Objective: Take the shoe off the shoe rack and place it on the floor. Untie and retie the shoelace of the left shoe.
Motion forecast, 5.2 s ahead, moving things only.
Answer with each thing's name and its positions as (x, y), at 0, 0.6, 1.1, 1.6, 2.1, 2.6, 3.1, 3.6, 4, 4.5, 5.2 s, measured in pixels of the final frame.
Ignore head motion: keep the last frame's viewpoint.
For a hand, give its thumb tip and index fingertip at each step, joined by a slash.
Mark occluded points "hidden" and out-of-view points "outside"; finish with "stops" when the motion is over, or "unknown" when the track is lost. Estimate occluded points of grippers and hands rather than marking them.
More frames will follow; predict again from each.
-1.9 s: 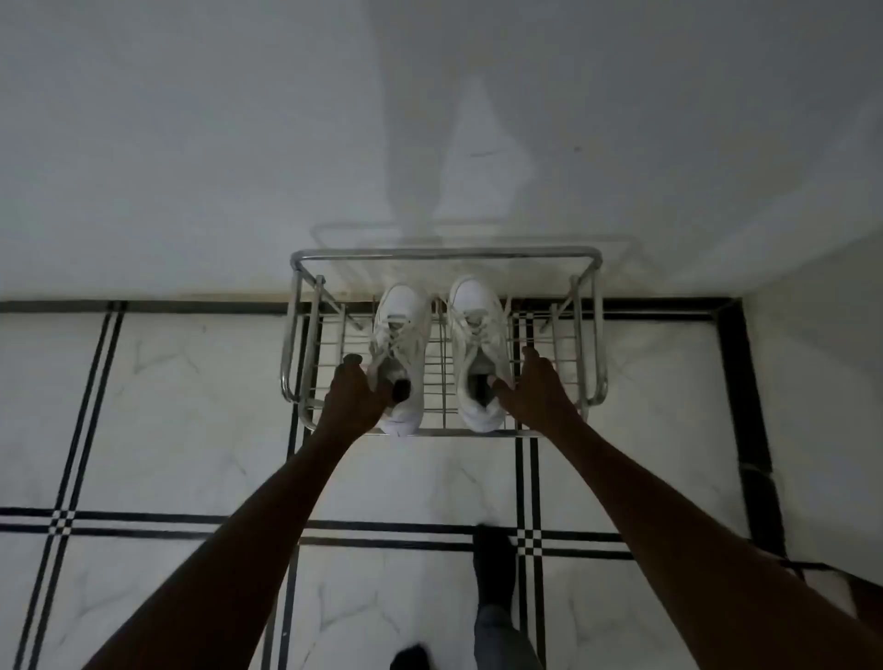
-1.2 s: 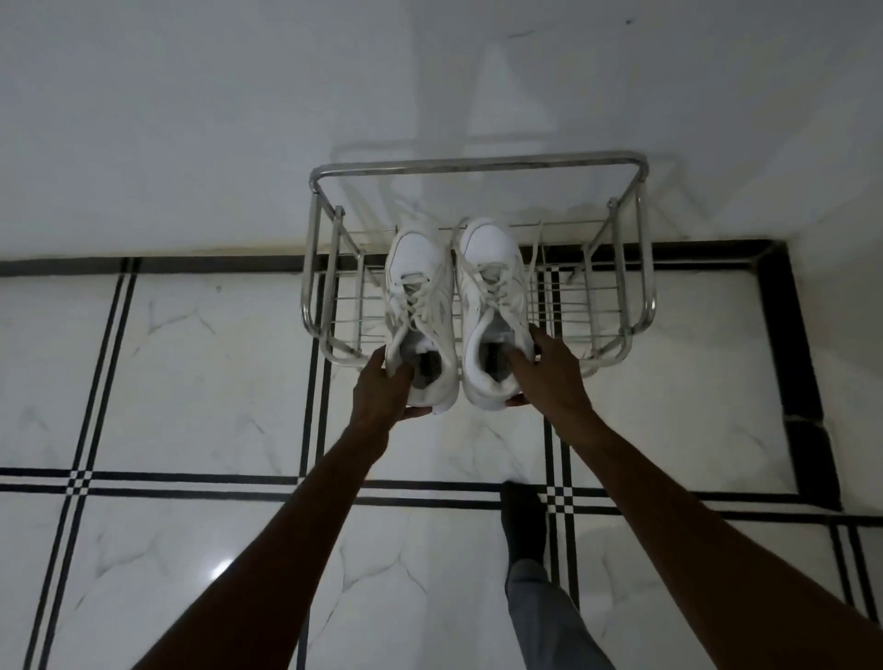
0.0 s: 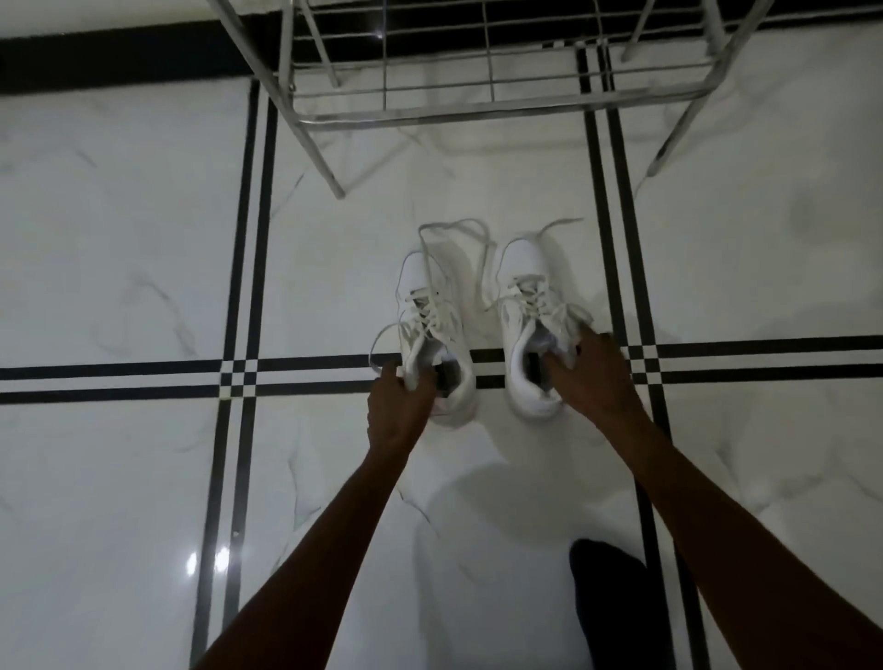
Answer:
white sneaker: (435, 336) (434, 344) (423, 355) (421, 363) (422, 367) (417, 376) (392, 374) (394, 373) (399, 388) stops
left hand: (430, 360)/(419, 366) (413, 311)/(410, 334) (376, 326)/(383, 341) (400, 327)/(399, 346) (390, 338)/(385, 348) (374, 324)/(391, 336) (363, 297)/(377, 288) (362, 310)/(389, 299) (373, 345)/(392, 339) (374, 347)/(388, 340) (264, 304)/(265, 337)
right hand: (539, 350)/(564, 337) (447, 314)/(442, 318) (448, 302)/(456, 307) (417, 325)/(433, 328) (437, 314)/(449, 324) (428, 303)/(421, 310) (369, 331)/(383, 341) (377, 327)/(396, 339) (401, 329)/(392, 327) (382, 338)/(382, 331) (399, 331)/(404, 322)

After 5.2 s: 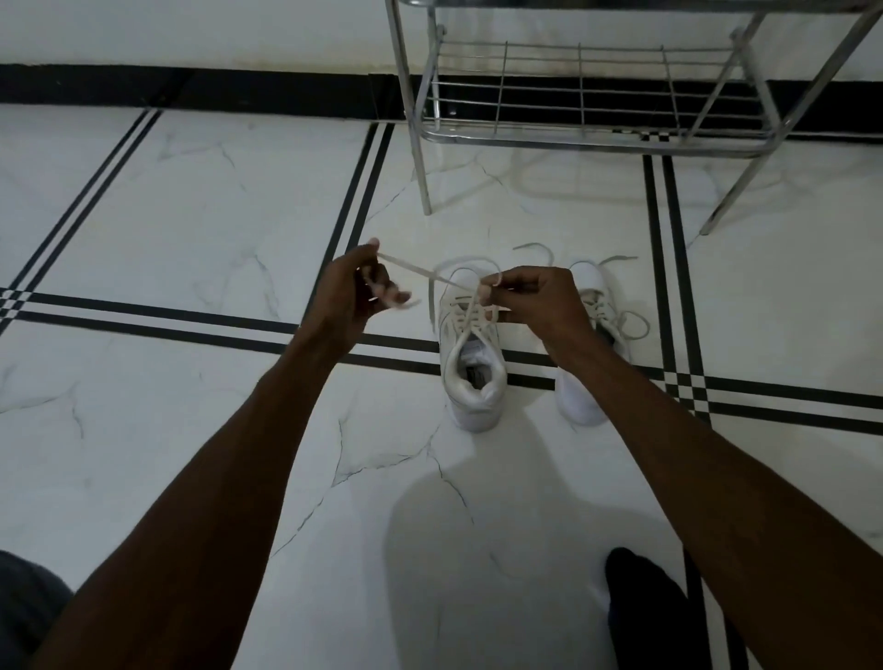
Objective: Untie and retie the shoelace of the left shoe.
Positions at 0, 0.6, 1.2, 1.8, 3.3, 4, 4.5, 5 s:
left hand: (379, 251)/(378, 272) (386, 308)/(381, 321) (438, 335)/(444, 336) (441, 341)/(454, 320) (436, 282)/(450, 309) (446, 307)/(470, 278) (464, 314)/(459, 273) (460, 318)/(445, 294)
right hand: (484, 295)/(487, 291) (541, 275)/(534, 286) (499, 320)/(500, 337) (493, 325)/(482, 321) (505, 260)/(493, 288) (477, 293)/(485, 282) (460, 294)/(467, 301) (480, 320)/(477, 313)

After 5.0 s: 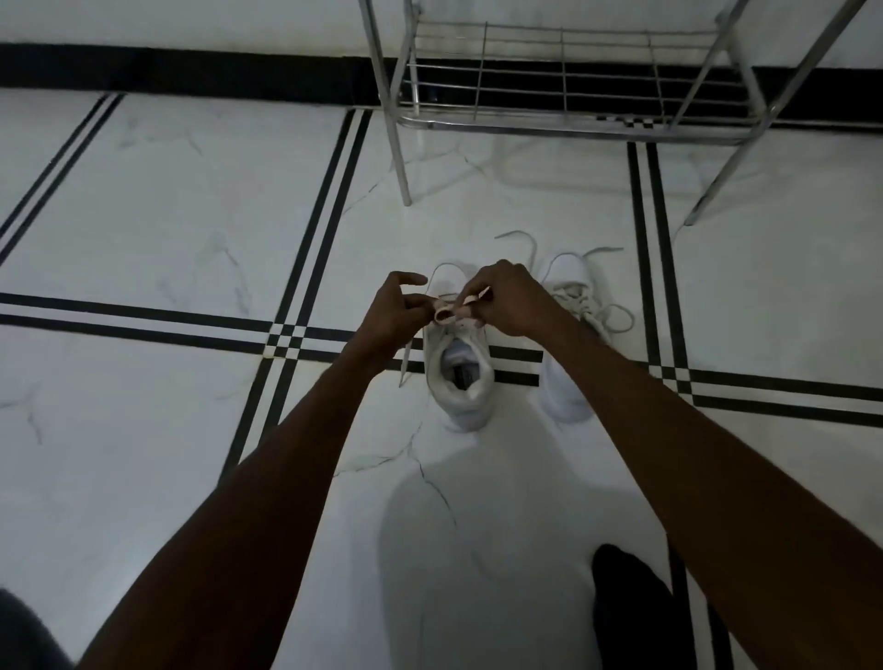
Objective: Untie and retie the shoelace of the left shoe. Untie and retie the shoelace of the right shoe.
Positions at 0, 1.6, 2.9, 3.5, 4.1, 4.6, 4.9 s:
white sneaker: (458, 347) (458, 346) (457, 347) (466, 347) (432, 332) (417, 331) (417, 331)
white sneaker: (574, 336) (574, 336) (574, 336) (578, 343) (560, 343) (549, 342) (550, 343)
left hand: (440, 314)/(424, 289) (394, 338)/(394, 335) (381, 347)/(397, 352) (457, 306)/(458, 284) (465, 377)/(467, 351) (536, 292)/(510, 340) (547, 303)/(539, 309)
right hand: (460, 316)/(457, 308) (511, 315)/(528, 318) (509, 334)/(505, 341) (544, 307)/(539, 291) (578, 357)/(585, 319) (576, 306)/(589, 335) (553, 308)/(560, 310)

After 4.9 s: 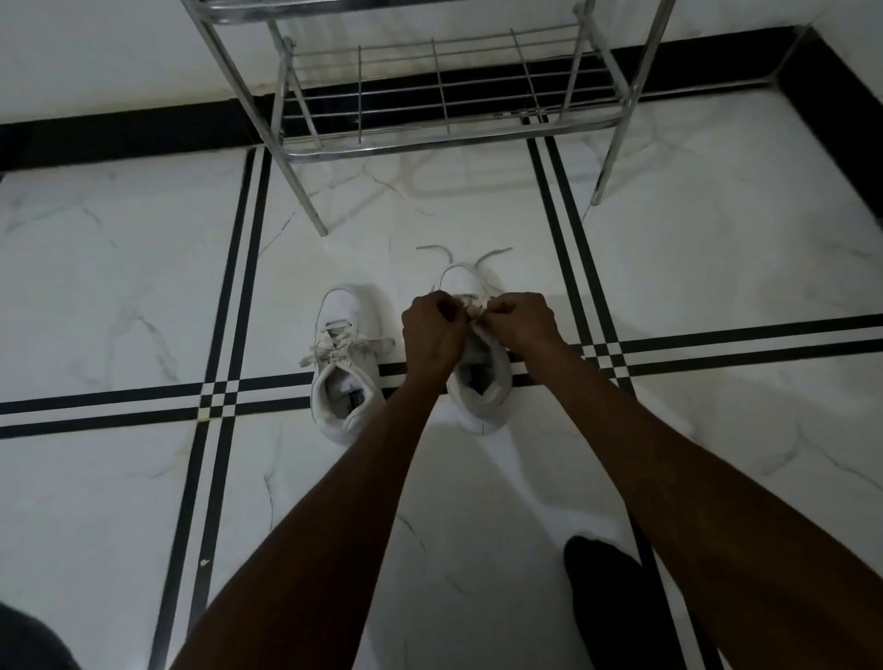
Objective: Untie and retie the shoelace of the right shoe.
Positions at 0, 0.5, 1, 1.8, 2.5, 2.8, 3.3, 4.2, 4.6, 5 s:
left hand: (466, 309)/(462, 316) (433, 311)/(432, 313) (450, 319)/(446, 333) (443, 238)/(451, 245) (452, 269)/(470, 300) (451, 265)/(470, 298) (434, 281)/(447, 307) (481, 303)/(471, 317) (412, 321)/(425, 335) (415, 334)/(431, 335)
right hand: (473, 313)/(482, 313) (500, 299)/(509, 310) (492, 320)/(495, 322) (477, 275)/(468, 281) (482, 306)/(479, 295) (480, 279)/(479, 269) (467, 294)/(475, 285) (477, 303)/(478, 307) (502, 317)/(500, 320) (507, 321)/(501, 330)

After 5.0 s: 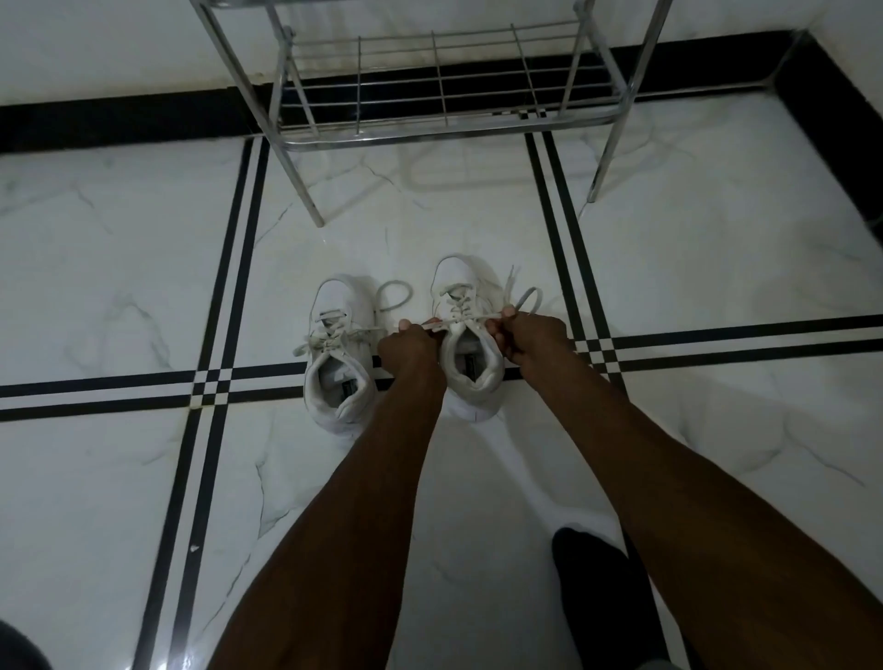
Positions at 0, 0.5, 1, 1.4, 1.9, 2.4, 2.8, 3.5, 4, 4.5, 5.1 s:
left hand: (409, 326)/(425, 327) (444, 287)/(447, 318) (438, 295)/(427, 320) (425, 337)/(424, 325) (435, 281)/(452, 304) (440, 291)/(458, 274) (444, 291)/(451, 281) (444, 302)/(429, 270) (444, 304)/(434, 283) (448, 300)/(447, 298) (402, 320)/(403, 324)
right hand: (501, 314)/(494, 323) (488, 303)/(482, 313) (490, 306)/(495, 324) (512, 331)/(500, 322) (486, 255)/(480, 271) (479, 283)/(465, 265) (460, 280)/(476, 277) (466, 288)/(459, 282) (465, 304)/(463, 293) (458, 297)/(466, 290) (519, 315)/(527, 309)

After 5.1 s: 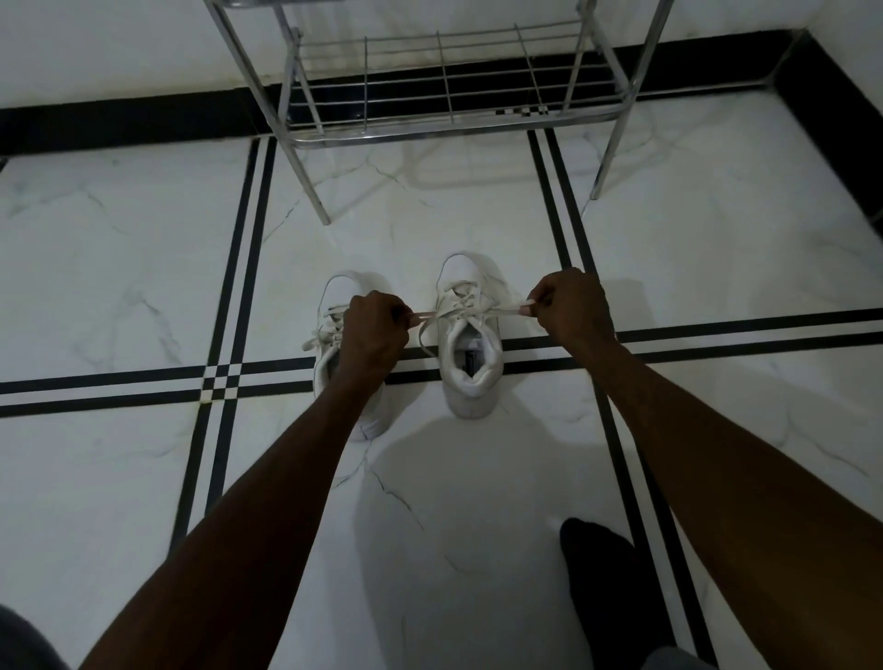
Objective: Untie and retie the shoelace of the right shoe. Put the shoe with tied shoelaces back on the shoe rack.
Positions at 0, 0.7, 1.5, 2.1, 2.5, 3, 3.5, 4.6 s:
white sneaker: (344, 348) (344, 348) (344, 348) (344, 348) (344, 348) (350, 353) (359, 347) outside
white sneaker: (468, 334) (470, 335) (469, 335) (469, 334) (464, 333) (434, 333) (422, 335) outside
left hand: (409, 314)/(410, 318) (391, 335)/(389, 334) (435, 318)/(444, 319) (401, 332)/(422, 328) (421, 312)/(417, 303) (347, 337)/(337, 361) (351, 366)/(336, 345) outside
right hand: (524, 309)/(532, 303) (541, 323)/(548, 321) (499, 319)/(491, 315) (512, 329)/(510, 331) (482, 328)/(488, 302) (442, 340)/(447, 305) (434, 345)/(444, 313) outside

